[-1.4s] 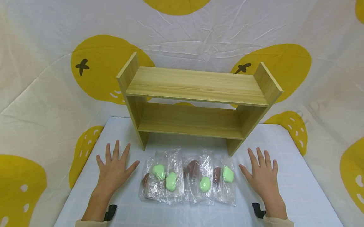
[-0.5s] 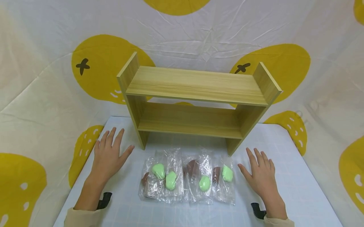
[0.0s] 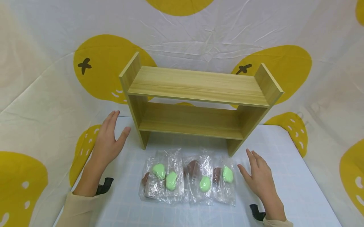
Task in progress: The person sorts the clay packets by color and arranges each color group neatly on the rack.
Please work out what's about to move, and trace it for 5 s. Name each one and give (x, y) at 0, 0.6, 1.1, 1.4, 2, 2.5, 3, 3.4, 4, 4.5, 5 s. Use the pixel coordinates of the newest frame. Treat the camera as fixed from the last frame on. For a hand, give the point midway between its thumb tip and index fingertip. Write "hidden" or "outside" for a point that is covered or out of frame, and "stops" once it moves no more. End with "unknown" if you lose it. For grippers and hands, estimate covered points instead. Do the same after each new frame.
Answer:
green clay packet: (227, 177) (227, 177) (227, 177) (227, 177) (227, 176) (227, 176) (225, 173) (217, 164) (192, 148) (176, 136) (170, 133)
left hand: (121, 120) (119, 106) (122, 92) (124, 84) (127, 80) stops
right hand: (245, 160) (244, 160) (239, 166) (235, 169) (231, 172) (230, 171) (228, 168) (219, 162) (196, 144) (180, 136) (170, 143)

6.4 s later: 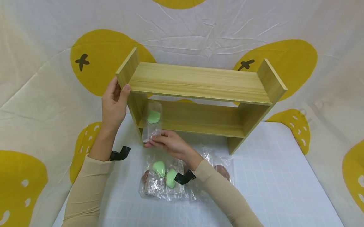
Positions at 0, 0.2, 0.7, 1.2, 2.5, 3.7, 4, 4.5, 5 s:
right hand: (149, 140) (146, 138) (146, 139) (146, 134) (204, 151) (213, 168) (211, 168) (209, 169) (211, 165)

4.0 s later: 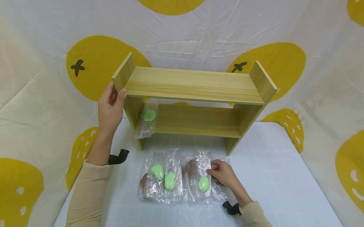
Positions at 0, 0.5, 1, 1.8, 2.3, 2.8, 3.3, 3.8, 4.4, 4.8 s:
green clay packet: (203, 179) (203, 177) (204, 176) (207, 173) (202, 174) (196, 172) (195, 173) (193, 171) (180, 158) (174, 146)
right hand: (209, 169) (207, 170) (208, 166) (211, 160) (205, 168) (202, 171) (199, 174) (198, 173) (185, 159) (179, 147)

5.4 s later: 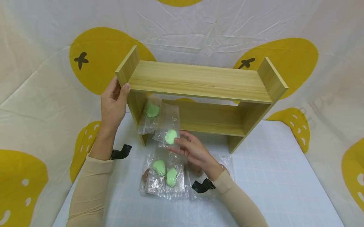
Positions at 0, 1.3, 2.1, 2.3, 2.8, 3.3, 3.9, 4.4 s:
green clay packet: (170, 131) (170, 122) (170, 118) stops
right hand: (174, 138) (171, 139) (169, 134) (169, 133) (171, 136) (181, 143) (190, 152) (188, 158)

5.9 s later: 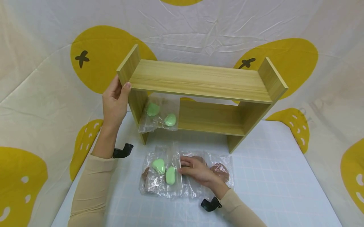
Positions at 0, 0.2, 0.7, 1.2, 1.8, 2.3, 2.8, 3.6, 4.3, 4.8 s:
green clay packet: (172, 172) (171, 171) (172, 170) (175, 169) (186, 163) (187, 148) (185, 140) (186, 129) (185, 125) (185, 125)
right hand: (178, 167) (174, 171) (176, 167) (183, 165) (195, 159) (195, 144) (193, 139) (194, 136) (190, 135) (187, 140)

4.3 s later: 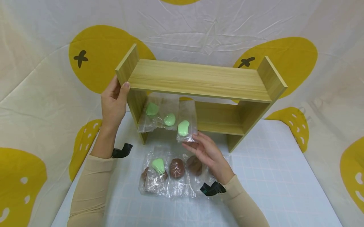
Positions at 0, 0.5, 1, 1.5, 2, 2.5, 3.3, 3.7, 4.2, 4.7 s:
green clay packet: (185, 125) (184, 125) (185, 120) (185, 115) stops
right hand: (189, 134) (186, 139) (185, 140) (184, 134) (183, 133) (182, 140) (177, 154) (170, 162) (163, 163) (158, 164)

